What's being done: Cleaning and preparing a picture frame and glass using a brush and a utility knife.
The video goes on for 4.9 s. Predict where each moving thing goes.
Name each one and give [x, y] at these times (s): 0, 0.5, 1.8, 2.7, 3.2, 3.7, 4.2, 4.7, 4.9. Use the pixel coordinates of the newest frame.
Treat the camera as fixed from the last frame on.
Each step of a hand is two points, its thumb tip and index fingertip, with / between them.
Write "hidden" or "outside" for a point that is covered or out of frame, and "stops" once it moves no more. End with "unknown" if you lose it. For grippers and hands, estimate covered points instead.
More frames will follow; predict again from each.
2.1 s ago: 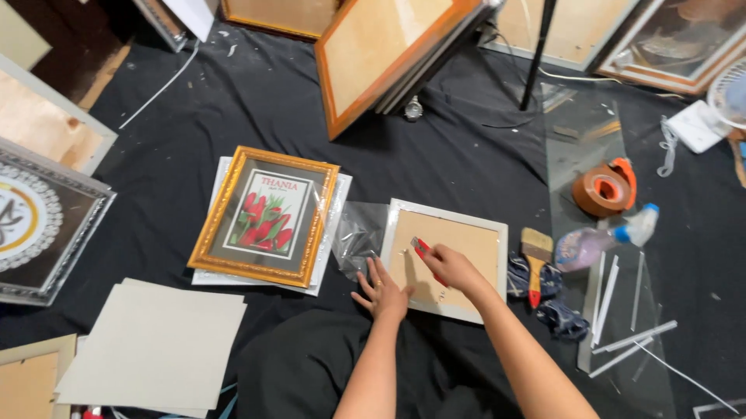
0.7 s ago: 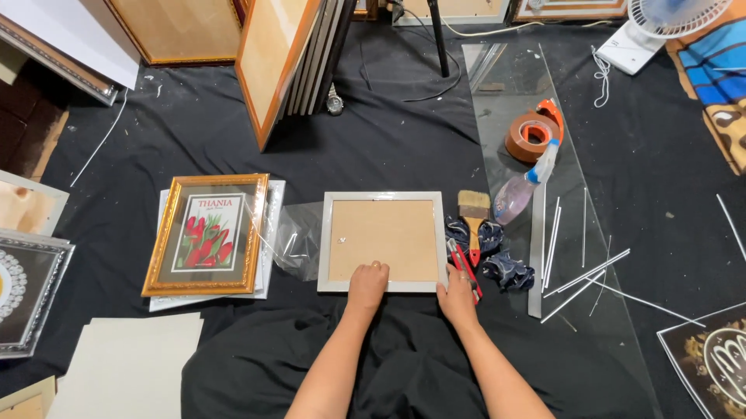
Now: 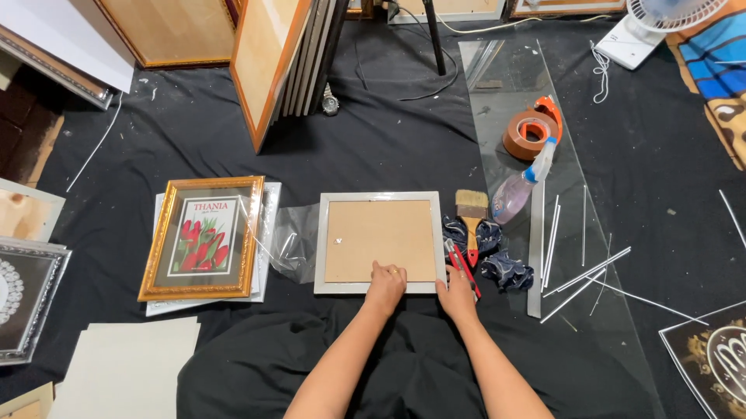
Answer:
brown backing board: [380, 241] [377, 235] [380, 247] [380, 246] [379, 244] [382, 241] [390, 237] [384, 159] [386, 150]
left hand: [389, 273]/[391, 272] [387, 264]/[388, 267] [383, 272]/[386, 279] [381, 275]/[383, 272] [350, 277]/[345, 262] [311, 262]/[320, 272] [320, 253]/[339, 251] [337, 246]/[351, 246] [337, 246]/[352, 246]
right hand: [437, 279]/[445, 266] [432, 284]/[437, 260] [444, 287]/[447, 260] [436, 272]/[439, 260] [428, 272]/[430, 273] [436, 269]/[434, 272] [449, 265]/[443, 263] [431, 181]/[425, 183] [430, 170]/[424, 176]

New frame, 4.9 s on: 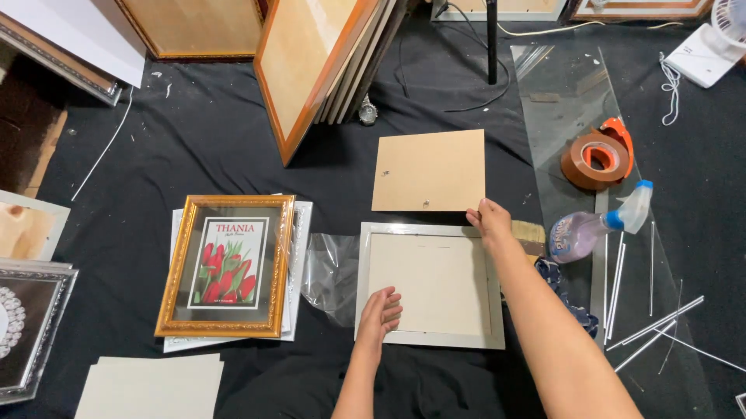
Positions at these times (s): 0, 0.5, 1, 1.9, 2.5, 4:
white picture frame with glass: [429, 284] [431, 288] [432, 281] [429, 285] [433, 287] [436, 298]
cream paper sheet: [428, 283] [428, 283] [428, 283] [431, 284] [432, 285] [302, 311]
left hand: [381, 293]/[395, 290] [371, 304]/[374, 301] [368, 328]/[357, 313] [371, 327]/[354, 324] [373, 327]/[356, 324] [302, 400]/[289, 378]
right hand: [483, 200]/[475, 206] [508, 315]/[501, 307] [491, 327]/[505, 313] [484, 324]/[505, 322] [491, 328]/[498, 299] [357, 395]/[376, 357]

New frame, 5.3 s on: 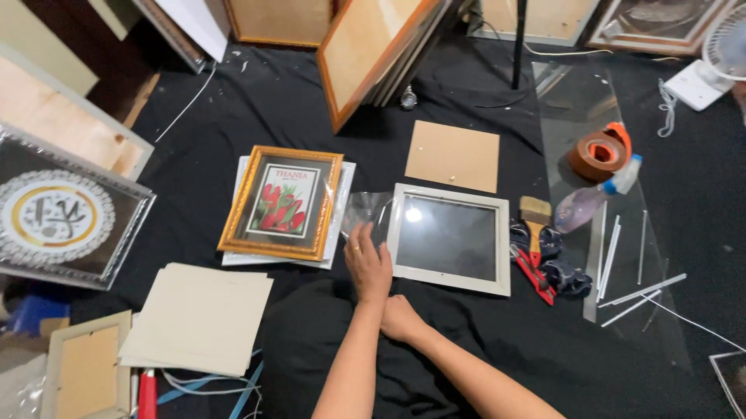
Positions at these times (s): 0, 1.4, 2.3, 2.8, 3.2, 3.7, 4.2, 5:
paintbrush with red handle: [535, 228] [469, 260] [449, 266] [491, 261] [423, 229] [412, 231] [403, 232] [457, 234]
left hand: [383, 246]/[372, 225] [477, 278]/[477, 244] [455, 280]/[458, 272] [498, 265]/[497, 258] [430, 232]/[425, 225] [412, 236]/[406, 233] [406, 237]/[399, 232] [461, 224]/[454, 228]
right hand: [368, 313]/[372, 317] [472, 275]/[478, 270] [511, 234]/[522, 227] [500, 282]/[509, 265] [492, 278]/[504, 262] [506, 283]/[506, 261] [509, 281]/[508, 262] [507, 277]/[508, 261]

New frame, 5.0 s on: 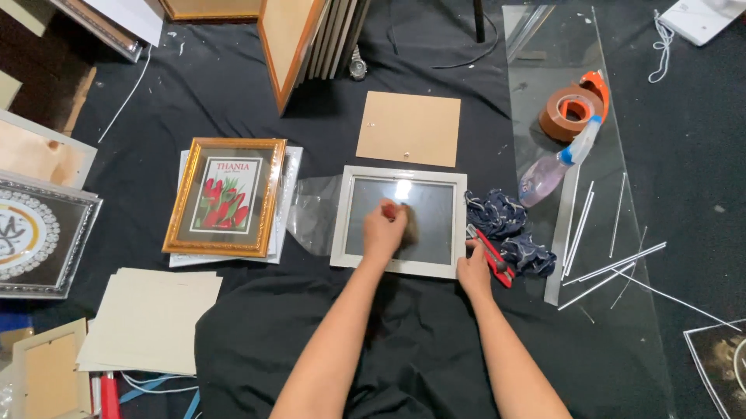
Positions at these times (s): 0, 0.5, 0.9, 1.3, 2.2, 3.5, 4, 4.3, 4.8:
paintbrush with red handle: [400, 220] [403, 212] [435, 222] [438, 176] [443, 170] [360, 179] [354, 178] [346, 207] [362, 214]
left hand: [400, 210]/[396, 214] [400, 205]/[395, 210] [434, 214]/[428, 214] [437, 168]/[430, 174] [448, 161]/[434, 161] [363, 174]/[348, 180] [355, 170]/[340, 173] [346, 198]/[332, 199] [369, 207]/[354, 202]

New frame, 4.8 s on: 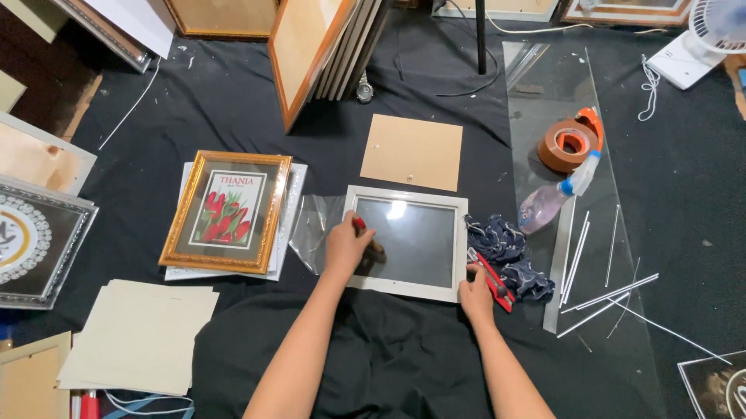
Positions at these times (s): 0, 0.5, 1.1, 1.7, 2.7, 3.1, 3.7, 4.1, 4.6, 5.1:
paintbrush with red handle: [367, 239] [355, 243] [417, 260] [362, 236] [390, 264] [382, 240] [387, 229] [423, 231] [438, 226] [445, 204]
left hand: [375, 232]/[360, 227] [356, 244]/[345, 236] [421, 249]/[407, 247] [366, 236]/[354, 231] [387, 258]/[378, 256] [388, 241]/[382, 239] [388, 232]/[385, 224] [418, 222]/[414, 224] [435, 217]/[429, 219] [446, 197]/[435, 200]

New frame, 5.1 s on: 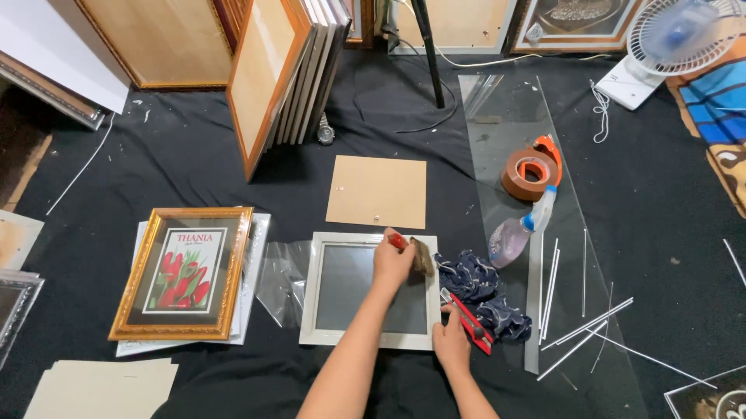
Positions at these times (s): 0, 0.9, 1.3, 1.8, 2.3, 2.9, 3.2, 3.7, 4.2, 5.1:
paintbrush with red handle: [411, 250] [374, 252] [320, 255] [313, 319] [285, 325] [341, 284] [346, 288] [380, 314] [401, 323] [409, 278]
left hand: [411, 243]/[401, 246] [364, 243]/[365, 246] [318, 249]/[310, 253] [314, 308]/[301, 311] [293, 326]/[277, 323] [344, 285]/[331, 290] [350, 283]/[340, 289] [383, 310]/[374, 313] [413, 316]/[402, 313] [420, 296]/[416, 294]

